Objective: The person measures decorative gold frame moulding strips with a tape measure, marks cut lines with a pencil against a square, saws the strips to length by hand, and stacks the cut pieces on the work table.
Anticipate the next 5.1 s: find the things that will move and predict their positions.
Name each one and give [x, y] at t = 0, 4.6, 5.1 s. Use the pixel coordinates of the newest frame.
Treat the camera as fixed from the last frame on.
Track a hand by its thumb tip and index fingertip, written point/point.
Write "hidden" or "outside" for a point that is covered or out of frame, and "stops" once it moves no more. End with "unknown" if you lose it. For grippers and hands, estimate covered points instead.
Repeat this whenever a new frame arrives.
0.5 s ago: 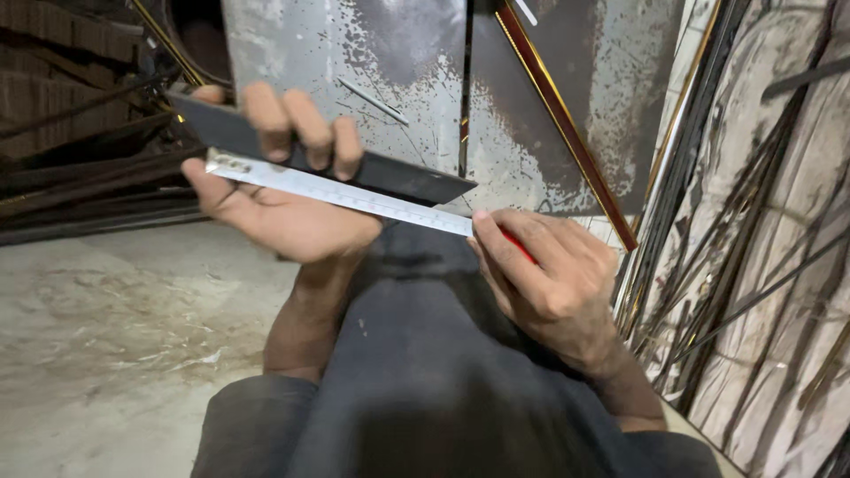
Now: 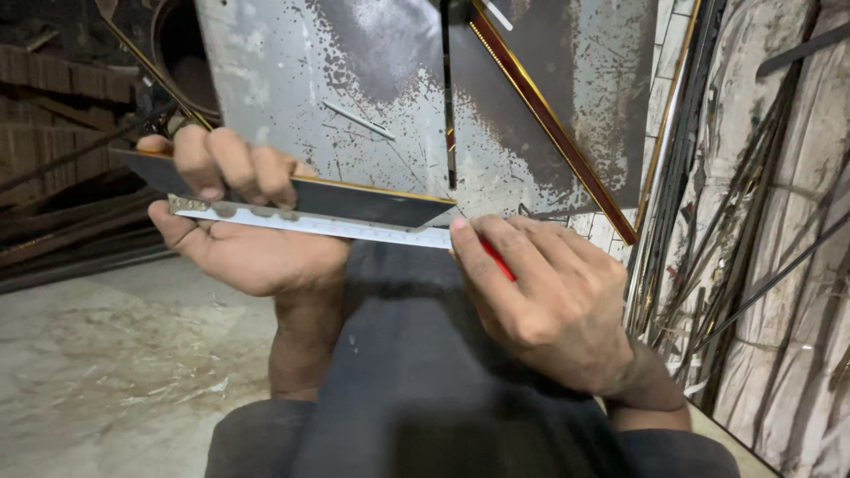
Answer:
red tape measure: [497, 258] [500, 85] [499, 114]
short gold and red moulding piece: [292, 194] hidden [412, 7]
right hand: [468, 253]/[459, 222] [495, 73]/[497, 67] [496, 104]/[497, 97]

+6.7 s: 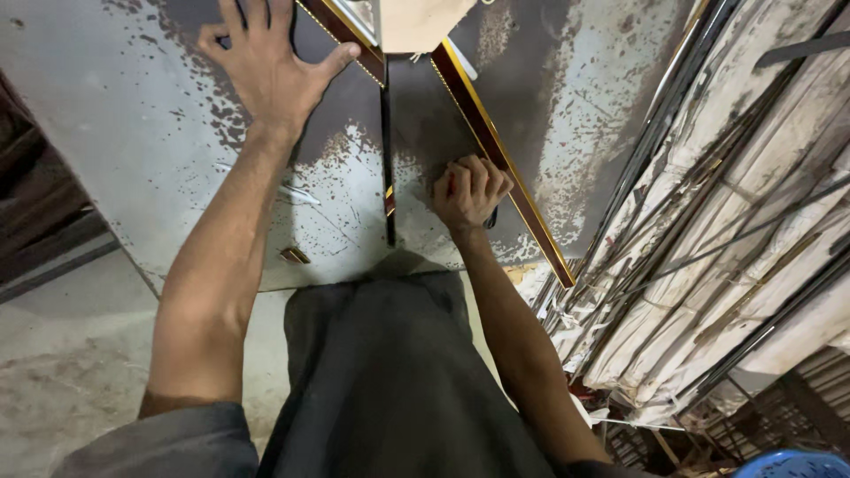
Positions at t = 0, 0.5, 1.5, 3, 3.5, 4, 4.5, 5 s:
red tape measure: [453, 186] [441, 209] [437, 220] outside outside outside outside outside
short gold and red moulding piece: [337, 27] [283, 149] [257, 260] outside outside outside outside [157, 471]
left hand: [352, 63]/outside [304, 160]/[313, 150] [267, 266]/[279, 242] outside outside outside outside outside
right hand: [450, 167]/[451, 164] [422, 202]/[445, 178] [420, 205]/[441, 175] [334, 444]/[331, 438] [332, 444]/[330, 436] outside outside outside

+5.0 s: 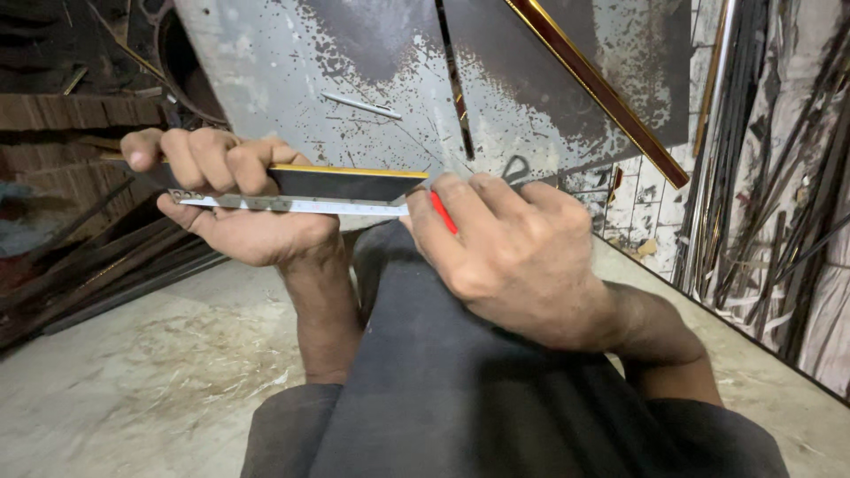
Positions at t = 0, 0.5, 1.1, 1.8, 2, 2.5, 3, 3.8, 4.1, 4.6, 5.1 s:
red tape measure: [444, 212] [507, 152] [535, 87] [536, 90] [535, 94] [543, 193] stops
short gold and red moulding piece: [282, 178] [316, 70] [359, 7] outside outside [379, 99] [356, 140] [416, 81] [406, 78] [407, 80] [412, 84]
long gold and red moulding strip: [594, 88] [594, 88] [594, 88] [594, 88] [594, 88] [571, 117] [501, 128] [473, 91] [470, 91] [469, 91] [481, 97]
left hand: [167, 195]/[164, 181] [272, 50]/[275, 37] [389, 23]/outside outside outside [374, 101]/[377, 91] [355, 138]/[335, 139] [416, 67]/[402, 81] [403, 60]/[388, 75] [402, 60]/[389, 73] [395, 65]/[386, 77]
right hand: [426, 217]/[424, 191] [475, 183]/[501, 99] [522, 99]/[528, 76] [524, 104]/[527, 82] [525, 107]/[528, 84] [583, 161]/[596, 144] [532, 158]/[531, 140] [557, 164]/[565, 138] [556, 164]/[565, 138] [555, 165]/[563, 139] [549, 160]/[558, 135]

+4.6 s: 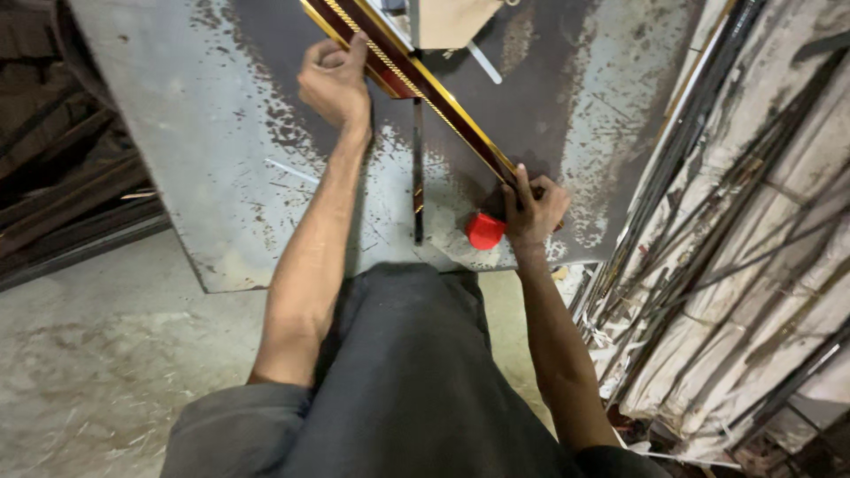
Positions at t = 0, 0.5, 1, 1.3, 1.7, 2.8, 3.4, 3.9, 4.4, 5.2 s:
short gold and red moulding piece: [361, 54] [367, 58] [365, 57] [368, 61] [368, 63] [377, 91] [385, 199] [384, 232] [387, 213] [398, 258]
long gold and red moulding strip: [433, 93] [446, 104] [446, 103] [449, 107] [447, 105] [492, 170] [483, 261] [475, 290] [483, 277] [474, 335]
short gold and red moulding piece: hidden hidden hidden hidden hidden [393, 81] [396, 191] [395, 225] [398, 205] [407, 252]
left hand: [359, 28]/[339, 37] [350, 28]/[335, 39] [346, 23]/[329, 37] [349, 28]/[332, 43] [350, 32]/[333, 44] [354, 51]/[342, 67] [374, 176]/[362, 189] [374, 212]/[359, 226] [379, 189]/[364, 203] [402, 247]/[383, 256]
right hand: [505, 188]/[520, 166] [501, 183]/[517, 163] [499, 180]/[515, 161] [501, 183]/[517, 165] [500, 182]/[517, 164] [505, 196]/[522, 180] [500, 272]/[514, 261] [492, 295]/[506, 285] [497, 278]/[511, 268] [512, 315]/[528, 311]

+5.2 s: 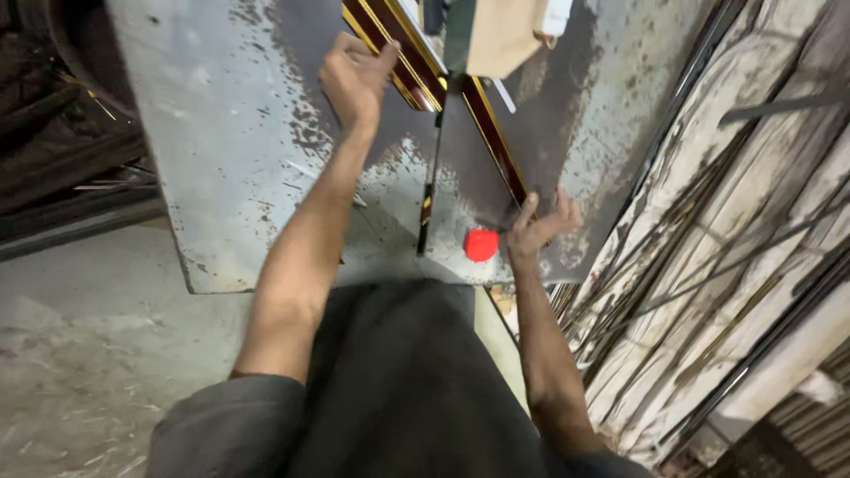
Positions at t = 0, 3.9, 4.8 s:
short gold and red moulding piece: [389, 64] [365, 82] [365, 82]
short gold and red moulding piece: [404, 49] outside outside
right hand: [529, 187]/[554, 175] [398, 18]/outside [392, 18]/outside

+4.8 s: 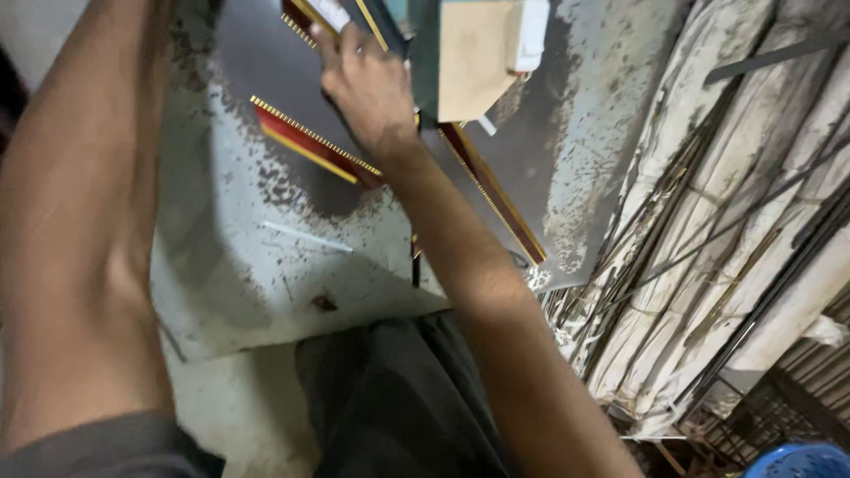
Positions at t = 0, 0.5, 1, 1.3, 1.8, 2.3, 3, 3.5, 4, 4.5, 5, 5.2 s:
short gold and red moulding piece: [316, 143] [316, 143] [316, 143] [316, 143] [349, 83] [286, 139] [274, 147] [302, 82] [279, 170] [279, 170] [279, 170] hidden
long gold and red moulding strip: [493, 194] [493, 194] [493, 194] [493, 194] [481, 105] [391, 126] [382, 101] [482, 87] [331, 158] [331, 158] [331, 158] hidden
short gold and red moulding piece: [309, 24] [318, 36] [348, 67] [366, 86] [332, 0] [316, 134] [343, 176] [334, 69] [310, 166] [310, 166] [310, 166] hidden

